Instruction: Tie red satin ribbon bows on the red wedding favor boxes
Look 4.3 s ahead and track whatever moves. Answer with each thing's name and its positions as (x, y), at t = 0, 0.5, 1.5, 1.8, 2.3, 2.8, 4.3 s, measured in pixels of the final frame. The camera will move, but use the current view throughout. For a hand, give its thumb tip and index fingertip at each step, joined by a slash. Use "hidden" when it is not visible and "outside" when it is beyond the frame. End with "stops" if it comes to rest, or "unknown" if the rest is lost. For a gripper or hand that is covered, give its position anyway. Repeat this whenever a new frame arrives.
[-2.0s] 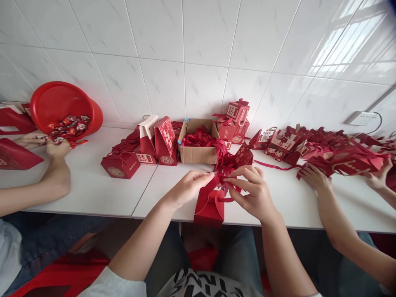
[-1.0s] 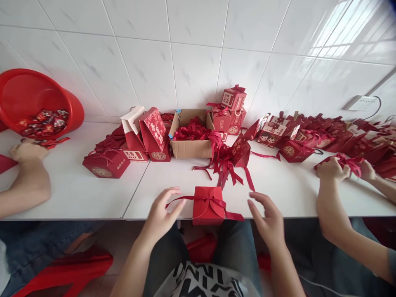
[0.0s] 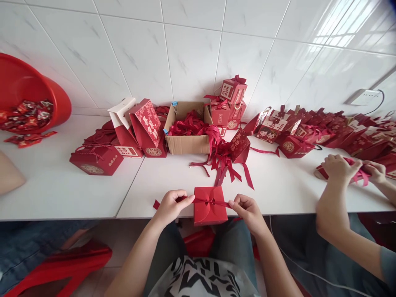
red square favor box: (210, 205) (209, 207) (208, 206) (209, 206) (209, 206) (209, 206) (201, 227)
left hand: (194, 195)/(178, 203) (202, 201)/(189, 207) (200, 199)/(188, 206) (202, 201)/(192, 204) (201, 202)/(190, 206) (202, 202)/(192, 204) (207, 214)/(210, 218)
right hand: (229, 200)/(239, 210) (229, 200)/(231, 214) (223, 203)/(229, 211) (225, 204)/(235, 210) (226, 205)/(234, 213) (227, 207)/(224, 209) (207, 206)/(206, 206)

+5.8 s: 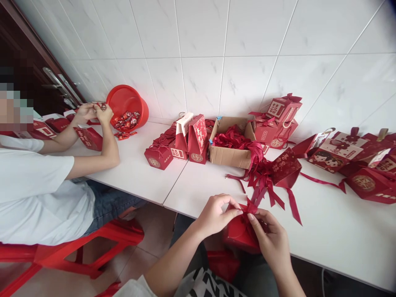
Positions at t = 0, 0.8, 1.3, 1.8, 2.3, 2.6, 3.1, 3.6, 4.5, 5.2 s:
red square favor box: (243, 230) (240, 227) (242, 226) (242, 228) (240, 223) (240, 223) (237, 215) (235, 218) (235, 220) (232, 217)
red satin ribbon: (247, 210) (244, 210) (244, 211) (244, 209) (242, 206) (244, 208) (239, 209) (235, 216) (235, 217) (231, 220)
left hand: (243, 211)/(241, 213) (242, 219)/(241, 219) (239, 213)/(243, 221) (238, 211)/(242, 222) (242, 218)/(244, 215) (240, 215)/(244, 217) (236, 208)/(239, 211) (234, 207)/(237, 208) (233, 209)/(237, 208) (228, 200)/(230, 202)
right hand: (250, 216)/(249, 216) (246, 219)/(244, 214) (248, 221)/(244, 220) (244, 219)/(240, 224) (245, 215)/(238, 218) (247, 218)/(238, 223) (242, 225)/(237, 210) (255, 211)/(251, 202) (246, 210)/(241, 197) (248, 218)/(228, 215)

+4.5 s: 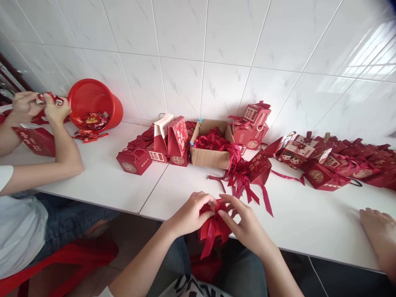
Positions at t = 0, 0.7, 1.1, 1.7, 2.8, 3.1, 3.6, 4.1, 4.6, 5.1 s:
left hand: (213, 212)/(216, 210) (208, 203)/(210, 204) (209, 213)/(212, 212) (203, 216)/(212, 215) (206, 202)/(213, 202) (206, 204)/(217, 202) (212, 209)/(209, 212) (213, 210)/(206, 211) (219, 211)/(209, 216) (220, 218)/(207, 218)
right hand: (224, 211)/(220, 198) (227, 218)/(208, 218) (227, 220)/(207, 219) (227, 220)/(207, 220) (227, 220)/(207, 219) (226, 220)/(207, 219) (226, 219)/(207, 219) (227, 212)/(223, 207) (227, 211)/(229, 219) (233, 210)/(234, 218)

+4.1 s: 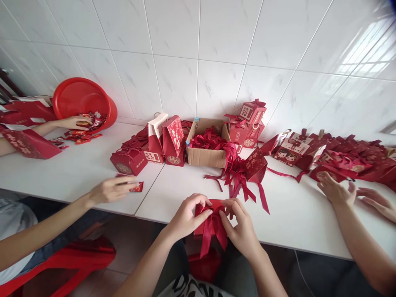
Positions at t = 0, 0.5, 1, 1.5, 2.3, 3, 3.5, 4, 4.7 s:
red square favor box: (210, 219) (212, 222) (214, 225) (214, 224) (212, 220) (210, 193) stops
red satin ribbon: (212, 219) (215, 221) (214, 222) (212, 222) (213, 216) (213, 187) stops
red and white candy packet: hidden (130, 188) (130, 188) (130, 188) (161, 193) (209, 202) (217, 213) (218, 217) (215, 218)
left hand: (209, 209)/(202, 212) (215, 211)/(205, 216) (216, 217)/(203, 218) (220, 218)/(213, 213) unknown
right hand: (223, 212)/(219, 207) (223, 210)/(225, 218) (229, 209)/(231, 217) (230, 208)/(232, 216) (212, 233)/(233, 209) (231, 203)/(226, 213) (233, 202)/(225, 200) (234, 204)/(226, 203) (231, 206)/(223, 203)

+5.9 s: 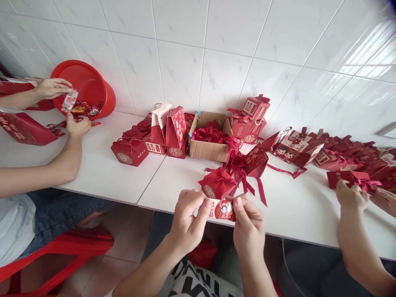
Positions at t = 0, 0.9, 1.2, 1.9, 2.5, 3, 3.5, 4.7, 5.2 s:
red square favor box: (218, 185) (218, 185) (218, 185) (218, 185) (222, 184) (254, 191) (282, 154) (261, 142) (261, 142)
red satin ribbon: (221, 178) (221, 178) (221, 178) (221, 178) (224, 178) (264, 189) (283, 149) (264, 137) (264, 137)
red and white candy packet: (221, 210) (215, 197) (213, 200) (228, 203) (333, 199) (333, 199) hidden hidden hidden
red patterned triangular favor box: (256, 161) (256, 161) (256, 161) (256, 161) (256, 161) (256, 161) (256, 161) (271, 161) (271, 160)
left hand: (208, 198)/(202, 218) (210, 196)/(209, 206) (210, 199)/(207, 207) (208, 201)/(207, 200) (202, 194)/(198, 182) (200, 194)/(203, 186) (199, 196)/(204, 190) (201, 195)/(202, 189) (139, 146)/(118, 144)
right hand: (233, 199)/(226, 200) (217, 200)/(215, 199) (216, 202)/(214, 201) (234, 201)/(233, 202) (224, 198)/(236, 184) (253, 205)/(276, 198) (274, 162)/(286, 157) (258, 166)/(268, 162) (258, 166)/(270, 162)

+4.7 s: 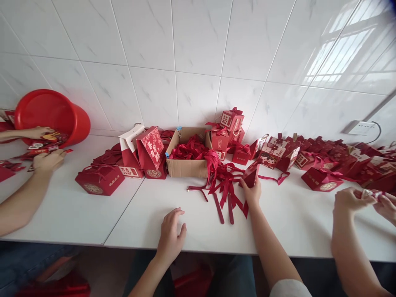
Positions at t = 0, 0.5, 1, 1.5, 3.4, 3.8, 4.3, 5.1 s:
red favor box with cord handles: (100, 180) (98, 180) (160, 214) (199, 211) (195, 218) (198, 220) stops
red satin ribbon: (245, 208) (245, 208) (245, 208) (245, 208) outside (224, 263) (220, 254) (214, 255)
red patterned triangular favor box: (251, 174) (250, 174) (249, 181) (247, 191) stops
left hand: (181, 223)/(183, 215) (107, 177)/(81, 178) (157, 225)/(134, 207) (177, 225)/(172, 209) (188, 227)/(176, 203) (193, 214)/(195, 205) (188, 220)/(198, 210) (195, 207)/(197, 210)

